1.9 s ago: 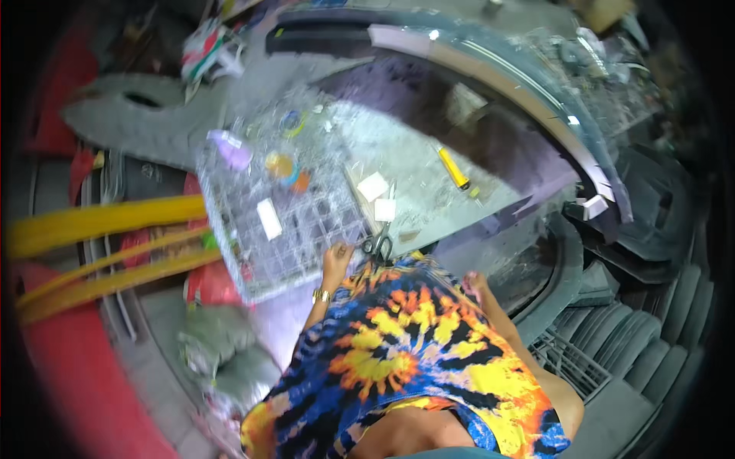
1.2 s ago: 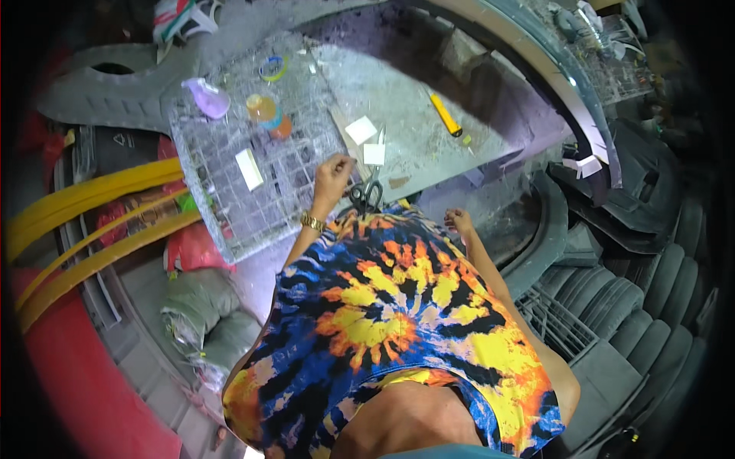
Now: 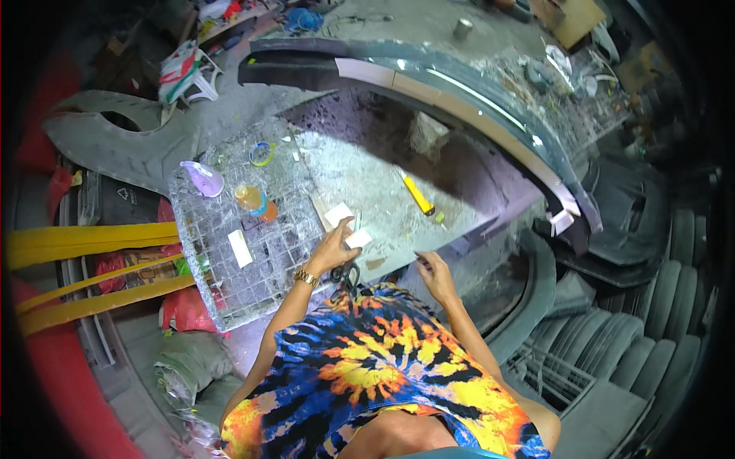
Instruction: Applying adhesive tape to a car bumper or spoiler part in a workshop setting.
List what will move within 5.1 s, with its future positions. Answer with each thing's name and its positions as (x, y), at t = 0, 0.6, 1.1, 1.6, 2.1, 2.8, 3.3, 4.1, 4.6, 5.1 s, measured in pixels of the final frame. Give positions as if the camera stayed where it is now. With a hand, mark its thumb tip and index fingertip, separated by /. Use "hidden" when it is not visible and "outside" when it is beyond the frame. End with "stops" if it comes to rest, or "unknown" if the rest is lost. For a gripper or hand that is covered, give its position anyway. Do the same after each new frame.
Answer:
small white square tape piece: (358, 239) (328, 159) (333, 55) (354, 62) (363, 68) (371, 68) (371, 67) (332, 233) (342, 247) (347, 231)
black-handled scissors: (349, 264) (349, 264) (349, 264) (349, 264) (349, 264) (349, 264) (349, 264) (349, 264) (380, 285) (409, 243)
left hand: (360, 250)/(352, 216) (324, 205)/(321, 191) (386, 256)/(388, 247) (359, 257)/(362, 249) (353, 258)/(355, 250) (356, 258)/(357, 250) (354, 259)/(354, 249) (344, 234)/(343, 229) (343, 251)/(335, 243) (344, 230)/(344, 222)
right hand: (419, 265)/(418, 252) (354, 152)/(353, 148) (341, 48)/(345, 45) (361, 56)/(365, 53) (369, 63)/(372, 60) (378, 65)/(381, 61) (377, 63)/(380, 59) (415, 215)/(414, 216) (380, 276)/(389, 276) (405, 259)/(411, 251)

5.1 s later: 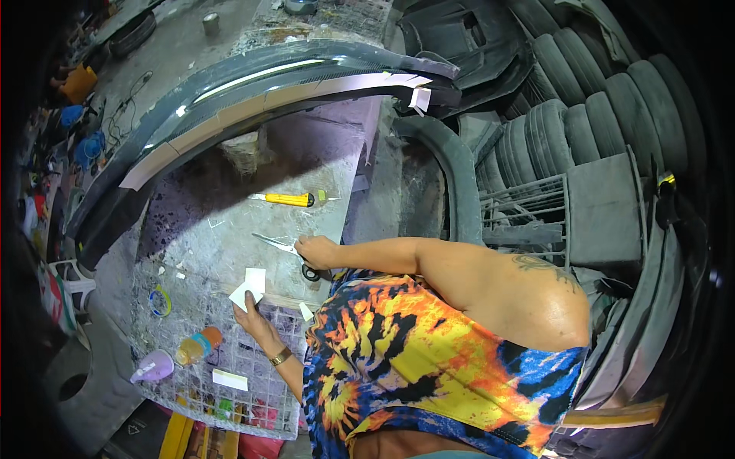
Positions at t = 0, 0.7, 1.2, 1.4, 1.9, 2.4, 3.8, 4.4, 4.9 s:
small white square tape piece: (245, 296) (246, 294) (248, 299) (245, 302) (247, 304) (245, 295) (107, 200) (116, 199) (119, 194)
black-handled scissors: (292, 249) (292, 258) (290, 275) (285, 285) (284, 286) (285, 278) (213, 337) stops
left hand: (246, 293)/(241, 287) (248, 290)/(245, 286) (247, 299)/(248, 293) (244, 299)/(244, 292) (244, 301)/(245, 294) (244, 292)/(246, 286) (148, 220)/(146, 220) (143, 213)/(138, 214) (144, 209)/(140, 210)
right hand: (306, 256)/(303, 246) (310, 268)/(313, 251) (319, 275)/(320, 263) (325, 287)/(320, 267) (320, 289)/(314, 268) (314, 283)/(316, 263) (101, 203)/(100, 190) (112, 198)/(112, 186) (115, 193)/(115, 183)

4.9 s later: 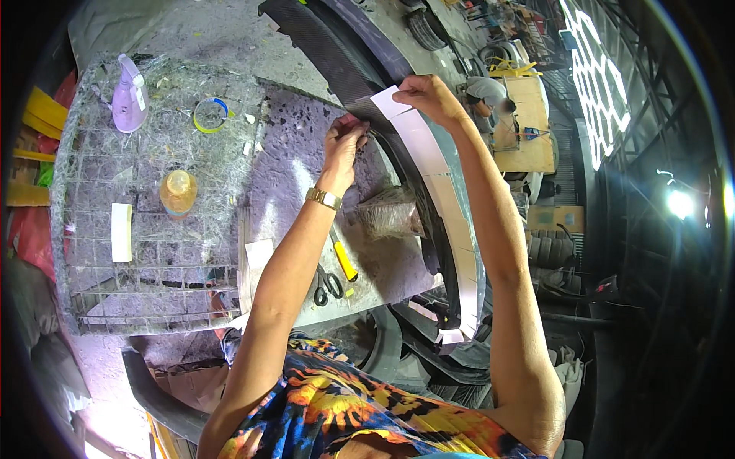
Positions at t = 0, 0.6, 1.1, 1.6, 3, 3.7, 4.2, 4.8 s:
left hand: (362, 124)/(358, 117) (371, 120)/(357, 117) (373, 119)/(360, 119) (374, 118)/(364, 118) (382, 120)/(367, 112) (385, 113)/(374, 112) (384, 110)/(359, 105) (388, 115)/(358, 101)

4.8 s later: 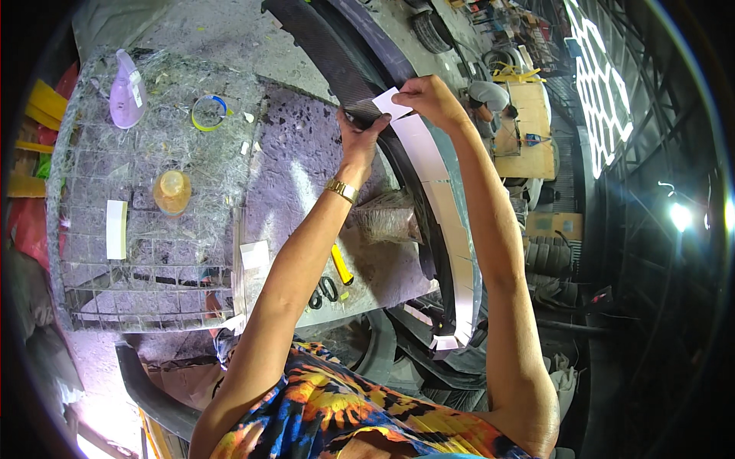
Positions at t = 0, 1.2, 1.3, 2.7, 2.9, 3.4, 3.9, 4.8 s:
left hand: (388, 116)/(359, 101) (383, 110)/(355, 100) (383, 112)/(352, 98) (277, 331)/(283, 292) (291, 368)/(296, 354) (388, 80)/(407, 72) (346, 109)/(372, 105) (389, 66)/(382, 68)
right hand: (397, 100)/(403, 98) (413, 90)/(410, 87) (416, 89)/(412, 86) (290, 300)/(295, 249) (288, 286)/(270, 264) (295, 352)/(287, 346) (310, 323)/(303, 317) (287, 295)/(281, 297)

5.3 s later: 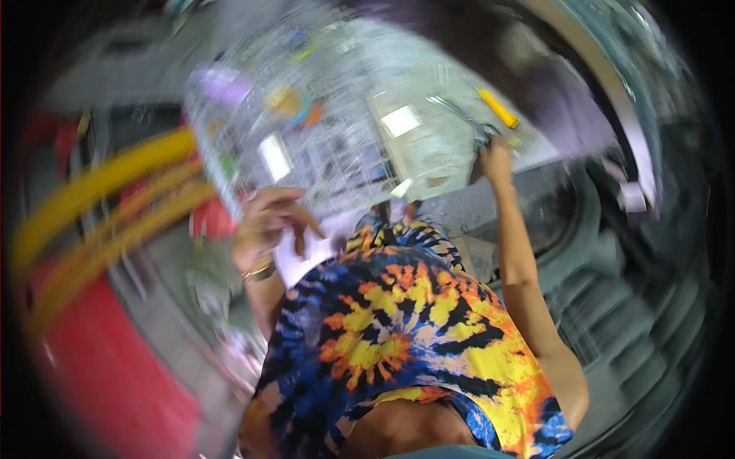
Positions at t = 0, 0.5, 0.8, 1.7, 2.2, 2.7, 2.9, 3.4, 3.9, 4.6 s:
black-handled scissors: (474, 125) (487, 135) (540, 156) (376, 86) (398, 21) (398, 15) (403, 1) (401, 6) outside outside
left hand: (278, 234)/(294, 186) (266, 260)/(269, 249) (289, 263)/(286, 253) (280, 98)/(282, 100) (241, 31)/(242, 35) outside outside outside outside unknown
right hand: (484, 145)/(492, 136) (502, 151)/(501, 149) (537, 165)/(534, 167) (363, 116)/(383, 106) (380, 39)/(400, 38) (378, 35)/(395, 39) (379, 17)/(395, 26) (371, 17)/(390, 23) outside outside

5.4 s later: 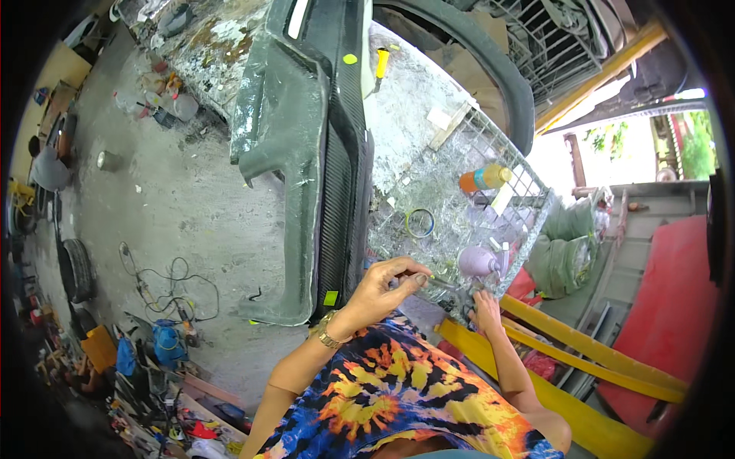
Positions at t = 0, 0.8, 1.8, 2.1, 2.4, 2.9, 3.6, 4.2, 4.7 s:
black-handled scissors: (459, 295) (473, 108) (446, 82) (447, 81) (445, 78) (441, 76) (519, 83) (424, 274) (417, 262)
left hand: (423, 276)/(428, 272) (377, 125)/(398, 117) (381, 119)/(402, 113) (381, 119)/(403, 113) (383, 118)/(404, 113) (384, 118)/(402, 114) (382, 126)/(399, 119) (348, 148)/(344, 129) (355, 118)/(313, 102)
right hand: (475, 313)/(476, 296) (503, 141)/(511, 125) (482, 103)/(500, 82) (483, 99)/(499, 78) (483, 95)/(498, 71) (476, 92)/(498, 69) (534, 127)/(548, 109) (421, 301)/(434, 290) (421, 287)/(430, 270)

